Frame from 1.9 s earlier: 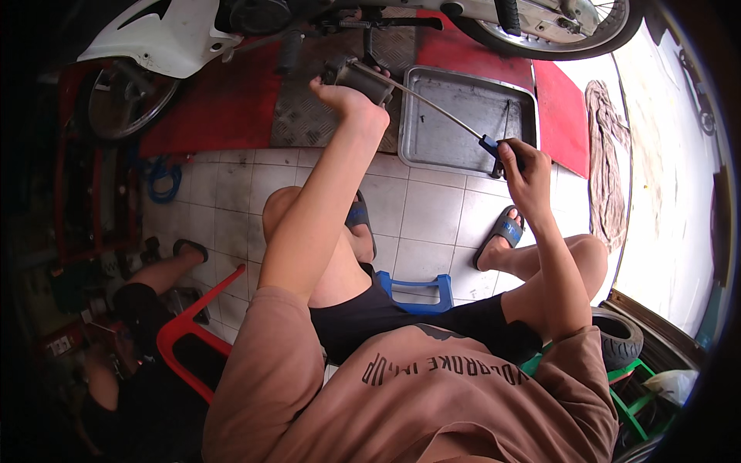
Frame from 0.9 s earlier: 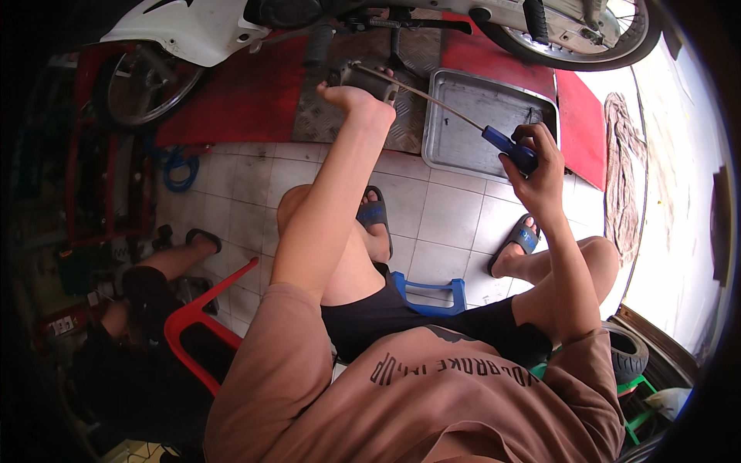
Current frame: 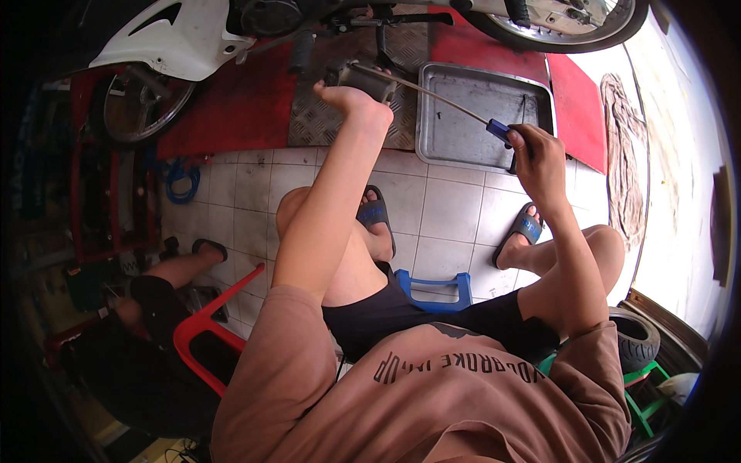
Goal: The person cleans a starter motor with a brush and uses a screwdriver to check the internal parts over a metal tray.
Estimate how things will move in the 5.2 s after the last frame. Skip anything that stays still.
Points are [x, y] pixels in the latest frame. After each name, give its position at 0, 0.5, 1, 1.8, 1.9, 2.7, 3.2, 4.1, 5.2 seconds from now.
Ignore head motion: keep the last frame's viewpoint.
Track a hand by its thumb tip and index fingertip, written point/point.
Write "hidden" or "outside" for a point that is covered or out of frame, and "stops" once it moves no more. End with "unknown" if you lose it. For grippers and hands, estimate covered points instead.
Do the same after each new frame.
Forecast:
long blue-handled screwdriver: [459, 109] [459, 113] [457, 112] [460, 116] [461, 116] [462, 117] [462, 120] [484, 115] [486, 130]
left hand: [318, 85]/[354, 63] [318, 86]/[356, 64] [318, 87]/[354, 64] [326, 86]/[360, 66] [326, 85]/[360, 65] [326, 85]/[362, 67] [325, 88]/[363, 68] [311, 77]/[338, 58] [326, 74]/[354, 56]

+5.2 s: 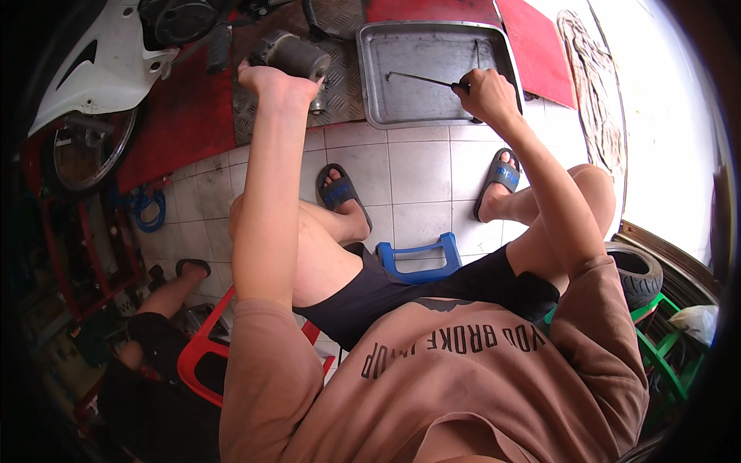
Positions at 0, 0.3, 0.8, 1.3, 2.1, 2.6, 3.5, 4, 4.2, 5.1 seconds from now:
dark cylindrical starter motor: [294, 56] [296, 55] [298, 54] [296, 54] [299, 54] [300, 54] [288, 53] [285, 53] [285, 54] [279, 54]
long blue-handled screwdriver: [440, 82] [440, 84] [439, 86] [437, 87] [439, 86] [436, 85] [450, 36] [405, 65] [402, 69] [388, 65]
small dark screw: [388, 76] [384, 75] [383, 77] [381, 79] [382, 80] [377, 79] outside hidden hidden hidden
left hand: [251, 63]/[277, 37] [253, 62]/[278, 35] [255, 59]/[281, 33] [253, 59]/[279, 33] [255, 58]/[281, 32] [255, 58]/[283, 30] [247, 61]/[274, 33] [240, 71]/[275, 36] [242, 71]/[279, 35] [233, 67]/[267, 32]
right hand: [457, 88]/[468, 89] [456, 90]/[466, 90] [455, 91]/[465, 90] [453, 91]/[462, 92] [456, 90]/[465, 89] [452, 88]/[461, 88] [491, 61]/[494, 59] [462, 89]/[457, 89] [455, 92]/[452, 92] [443, 104]/[453, 88]

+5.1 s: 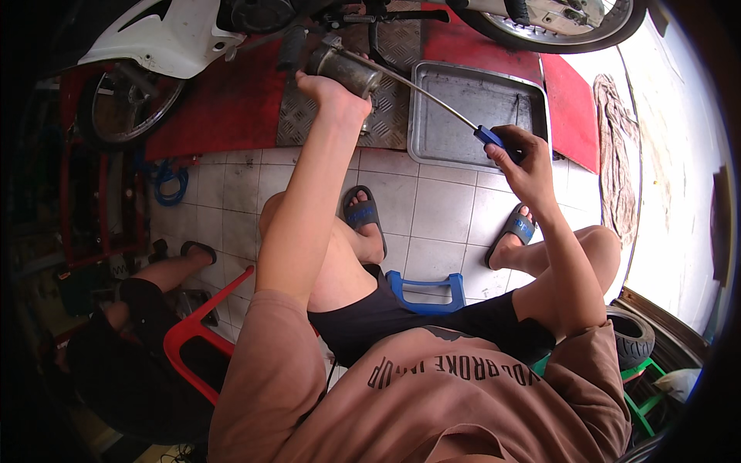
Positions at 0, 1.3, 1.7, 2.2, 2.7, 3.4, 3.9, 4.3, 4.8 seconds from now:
dark cylindrical starter motor: [345, 69] [351, 69] [355, 69] [352, 69] [348, 72] [330, 75] [344, 71] [348, 68] [352, 68]
left hand: [300, 70]/[339, 47] [302, 64]/[331, 44] [303, 64]/[333, 42] [305, 67]/[333, 42] [304, 70]/[336, 45] [297, 69]/[319, 46] [301, 67]/[328, 44] [303, 63]/[331, 43] [307, 65]/[337, 40]
right hand: [484, 150]/[494, 137] [493, 143]/[504, 136] [489, 145]/[501, 143] [488, 145]/[502, 131] [491, 139]/[498, 122] [480, 134]/[491, 127] [484, 132]/[492, 135] [484, 136]/[497, 132] [490, 140]/[503, 132]

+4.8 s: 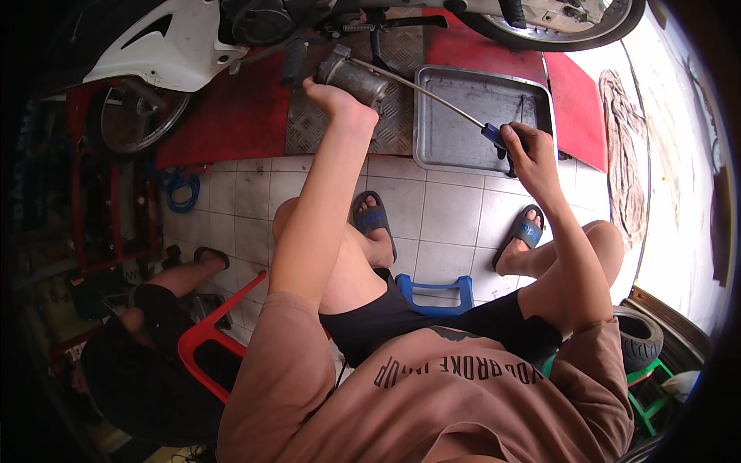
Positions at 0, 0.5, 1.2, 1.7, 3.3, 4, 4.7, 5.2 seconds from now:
right hand: [492, 146]/[505, 137] [486, 129]/[494, 135] [491, 148]/[502, 134] [497, 154]/[509, 145] [488, 149]/[496, 148] [491, 145]/[498, 144] [490, 145]/[498, 149] [491, 155]/[510, 154]

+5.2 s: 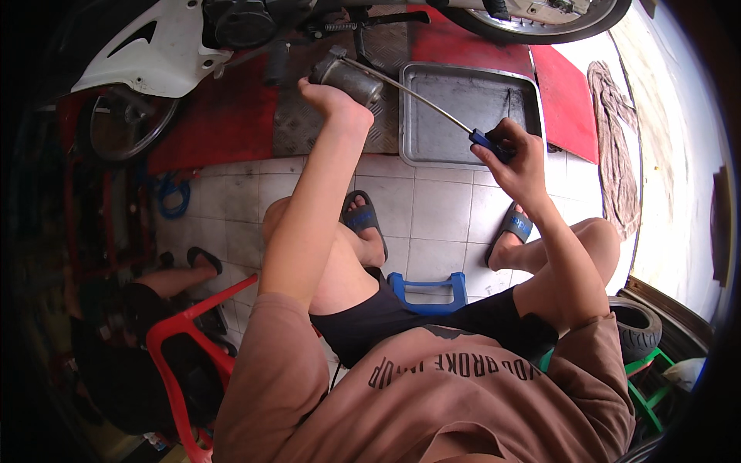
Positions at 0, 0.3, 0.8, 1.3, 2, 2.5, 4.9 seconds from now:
dark cylindrical starter motor: [347, 79] [348, 84] [354, 88] [366, 120] [371, 107] [384, 117] [384, 117]
long blue-handled screwdriver: [442, 112] [439, 120] [476, 95] [470, 87] [489, 120] [499, 100] hidden
left hand: [305, 78]/[333, 55] [305, 81]/[333, 58] [338, 61]/[350, 67] [381, 128]/[351, 116] [375, 112]/[342, 104] [355, 90]/[343, 84] [259, 410]/[261, 404]
right hand: [476, 149]/[496, 147] [470, 155]/[491, 157] [496, 118]/[504, 122] [496, 113]/[505, 108] [505, 127]/[508, 117] [507, 109]/[502, 102] unknown

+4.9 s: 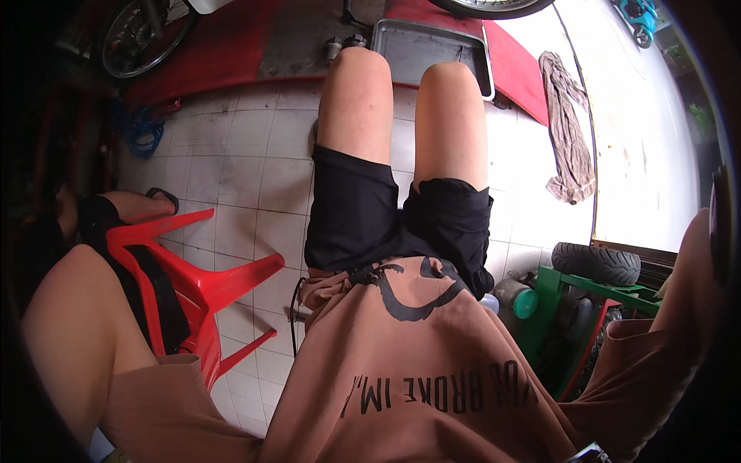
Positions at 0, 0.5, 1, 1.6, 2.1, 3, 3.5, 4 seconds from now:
long blue-handled screwdriver: hidden hidden hidden [513, 29] outside outside [476, 3] [529, 34]
left hand: [186, 233]/[191, 239] [171, 107]/[185, 116] unknown

